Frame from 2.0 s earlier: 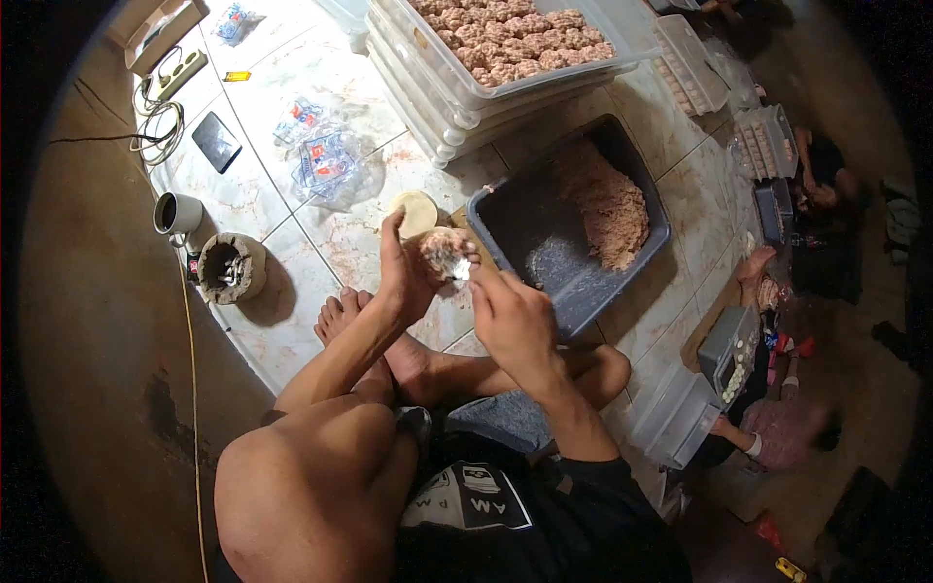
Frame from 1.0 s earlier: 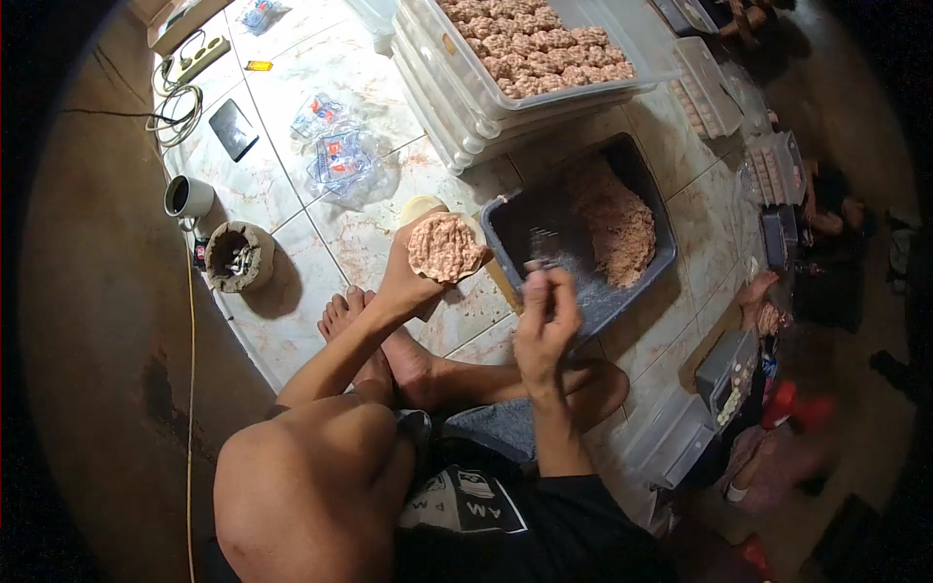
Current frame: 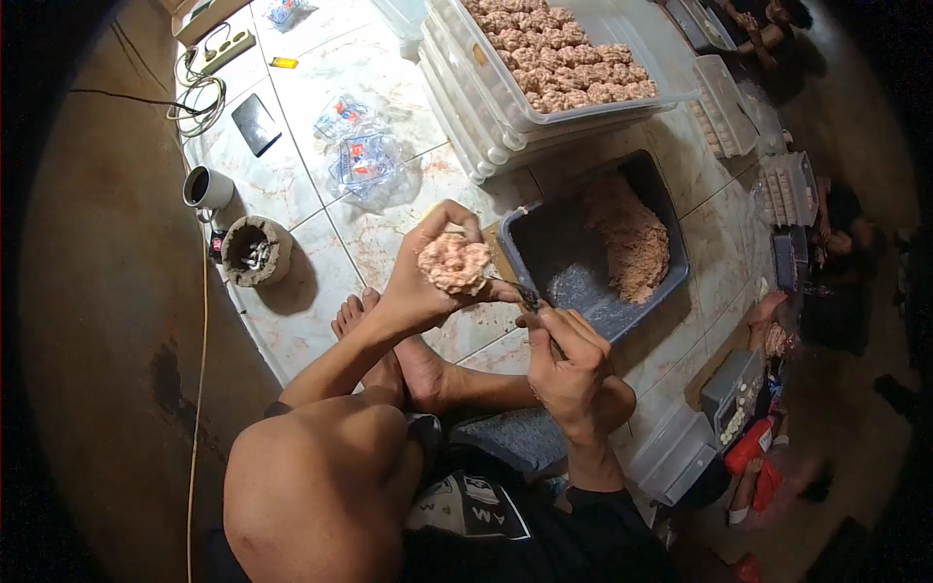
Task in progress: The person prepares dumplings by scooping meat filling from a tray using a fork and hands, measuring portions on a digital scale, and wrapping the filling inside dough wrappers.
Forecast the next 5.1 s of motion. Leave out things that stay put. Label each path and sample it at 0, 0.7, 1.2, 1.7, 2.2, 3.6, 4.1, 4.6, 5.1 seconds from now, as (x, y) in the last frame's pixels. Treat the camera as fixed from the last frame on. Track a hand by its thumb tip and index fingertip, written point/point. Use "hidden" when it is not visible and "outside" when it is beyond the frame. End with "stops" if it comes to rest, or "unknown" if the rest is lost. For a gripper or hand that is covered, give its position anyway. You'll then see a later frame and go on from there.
metal fork with blue handle: (536, 309) (567, 309) (536, 339) (535, 330) (660, 242) (544, 326) (521, 324) (580, 336) (515, 314)
open-topped meat dumpling in round wrapper: (455, 264) (472, 262) (470, 260) (496, 291) (495, 308) (498, 294) (488, 295) (486, 280) (499, 277)
left hand: (509, 295)/(486, 240) (516, 297)/(489, 263) (508, 286)/(488, 256) (496, 296)/(503, 269) (523, 339)/(511, 306) (496, 302)/(488, 284) (500, 307)/(490, 293) (513, 308)/(504, 287) (515, 274)/(511, 250)
right hand: (539, 327)/(535, 313) (560, 326)/(556, 323) (542, 342)/(546, 344) (540, 326)/(542, 327) (666, 249)/(669, 248) (547, 339)/(557, 337) (535, 335)/(543, 333) (583, 333)/(589, 330) (521, 330)/(529, 328)

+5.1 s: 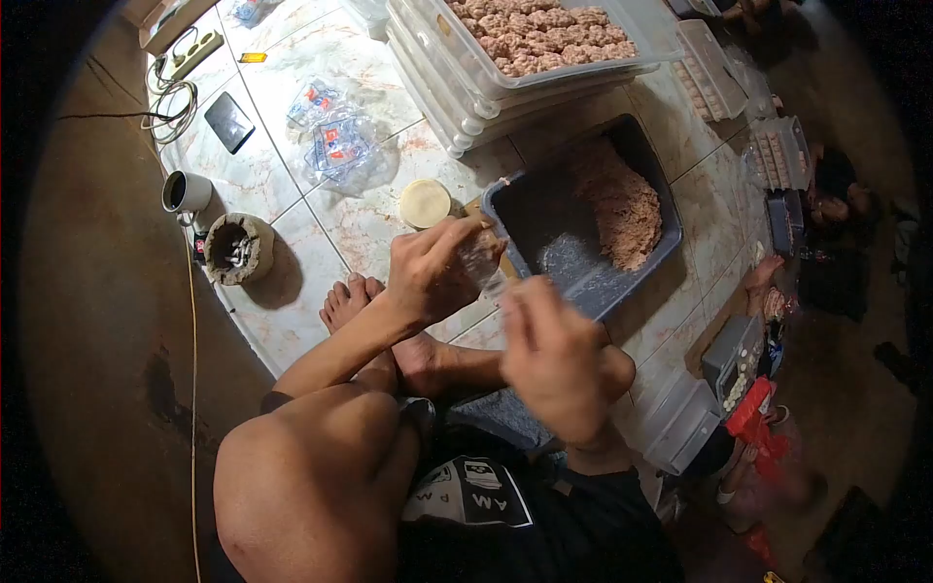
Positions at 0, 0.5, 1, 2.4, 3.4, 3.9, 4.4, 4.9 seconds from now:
metal fork with blue handle: (500, 289) (584, 247) (553, 263) (553, 263) (553, 263) (553, 253) hidden hidden
open-topped meat dumpling in round wrapper: (478, 251) (418, 209) (328, 229) (438, 197) outside hidden hidden hidden
open-topped meat dumpling in round wrapper: hidden hidden hidden hidden (432, 198) (434, 197) (464, 225) (467, 245)
left hand: (496, 246)/(488, 222) (459, 209)/(430, 202) (369, 207)/(348, 209) (465, 244)/(430, 159) (434, 220)/(431, 199) (432, 221)/(436, 212) (455, 192)/(475, 198) (466, 222)/(483, 228)
right hand: (504, 305)/(513, 302) (588, 258)/(590, 262) (449, 284)/(449, 257) (495, 182)/(479, 72) outside (541, 254)/(557, 250) (614, 211)/(610, 218) (588, 212)/(589, 209)

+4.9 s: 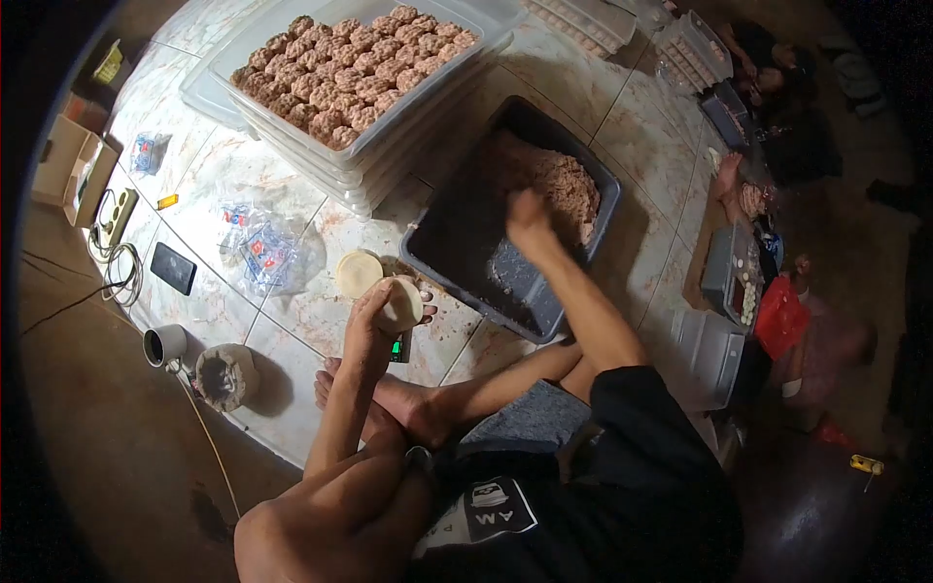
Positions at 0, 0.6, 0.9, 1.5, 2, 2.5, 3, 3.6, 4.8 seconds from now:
metal fork with blue handle: hidden (484, 248) (419, 297) (407, 310) (390, 314) (448, 282) (460, 263) (446, 350) (444, 351)
open-topped meat dumpling in round wrapper: (397, 305) (354, 285) (371, 288) (352, 293) (368, 300) (399, 310) (381, 308) (370, 326) (362, 319)
left hand: (384, 286)/(407, 281) (322, 270)/(354, 256) (323, 267)/(386, 260) (305, 281)/(360, 267) (307, 281)/(378, 270) (353, 275)/(388, 257) (418, 303)/(400, 296) (422, 332)/(386, 320) (412, 327)/(376, 309)
right hand: (515, 209)/(516, 205) (496, 254)/(488, 242) (423, 306)/(418, 296) (421, 329)/(414, 319) (407, 323)/(405, 316) (423, 300)/(437, 287) (460, 271)/(460, 262) (443, 352)/(433, 341) (445, 355)/(443, 358)

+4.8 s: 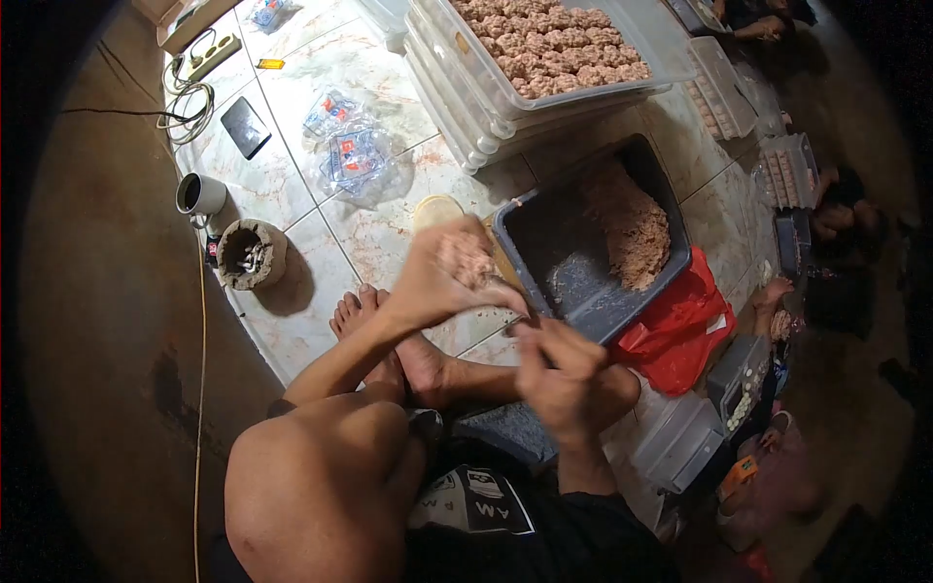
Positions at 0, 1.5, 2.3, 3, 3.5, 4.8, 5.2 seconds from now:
metal fork with blue handle: (528, 324) (517, 304) (664, 275) (608, 295) (633, 286) hidden hidden
open-topped meat dumpling in round wrapper: (465, 258) (483, 271) (466, 266) (494, 288) (465, 252) hidden (443, 279)
left hand: (512, 288)/(482, 255) (496, 284)/(491, 266) (501, 282)/(476, 276) (515, 319)/(508, 291) (487, 277)/(472, 254) (435, 295)/(445, 272) (451, 250)/(445, 230)
right hand: (529, 328)/(524, 330) (523, 308)/(530, 319) (669, 281)/(675, 282) (619, 299)/(624, 301) (635, 294)/(640, 292) (608, 224)/(609, 224) (594, 228)/(602, 227)

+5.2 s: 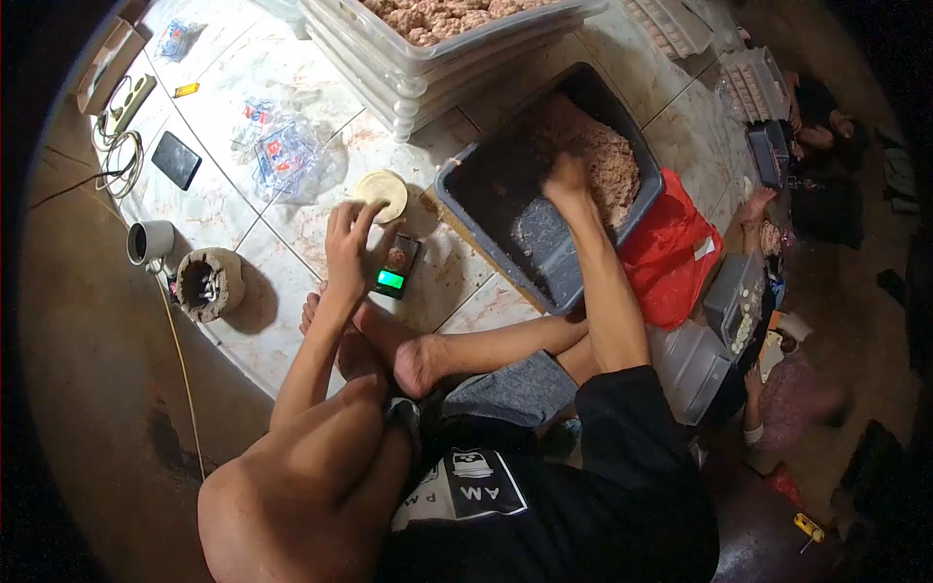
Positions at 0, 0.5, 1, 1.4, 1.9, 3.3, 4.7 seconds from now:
metal fork with blue handle: hidden hidden (523, 212) (511, 222) (485, 237) (512, 213) (600, 193)
open-topped meat dumpling in round wrapper: (380, 194) (384, 190) (339, 188) (395, 203) (378, 208) (368, 219) (380, 241)
left hand: (395, 227)/(384, 209) (387, 209)/(389, 194) (314, 175)/(333, 164) (384, 182)/(401, 173) (373, 184)/(389, 182) (314, 196)/(379, 183) (341, 207)/(393, 201)
right hand: (552, 170)/(560, 167) (569, 190)/(573, 180) (526, 217)/(524, 209) (519, 236)/(510, 215) (498, 258)/(498, 247) (525, 234)/(524, 223) (561, 222)/(556, 219)

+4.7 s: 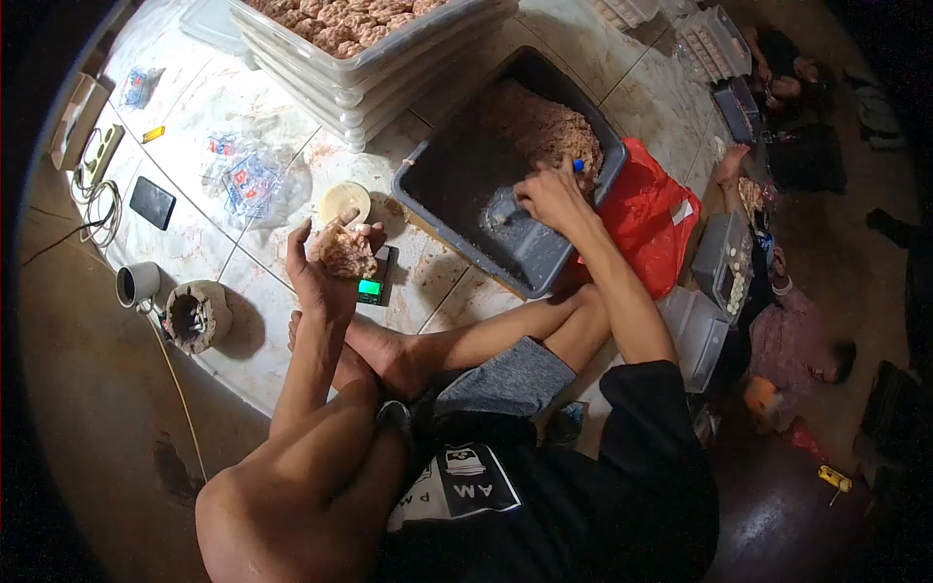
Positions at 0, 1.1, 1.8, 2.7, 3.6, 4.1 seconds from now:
metal fork with blue handle: (561, 171) (403, 247) (425, 285) (415, 237) (422, 266) (427, 262)
open-topped meat dumpling in round wrapper: (345, 249) (347, 235) (368, 232) (357, 247) (324, 245) (346, 228)
left hand: (303, 222)/(353, 209) (293, 212)/(349, 197) (281, 220)/(353, 177) (378, 261)/(365, 232) (392, 256)/(344, 231) (400, 241)/(363, 242)
right hand: (527, 206)/(521, 203) (407, 253)/(416, 244) (373, 243)/(379, 233) (433, 245)/(421, 232) (429, 274)/(424, 270) (432, 266)/(440, 274)

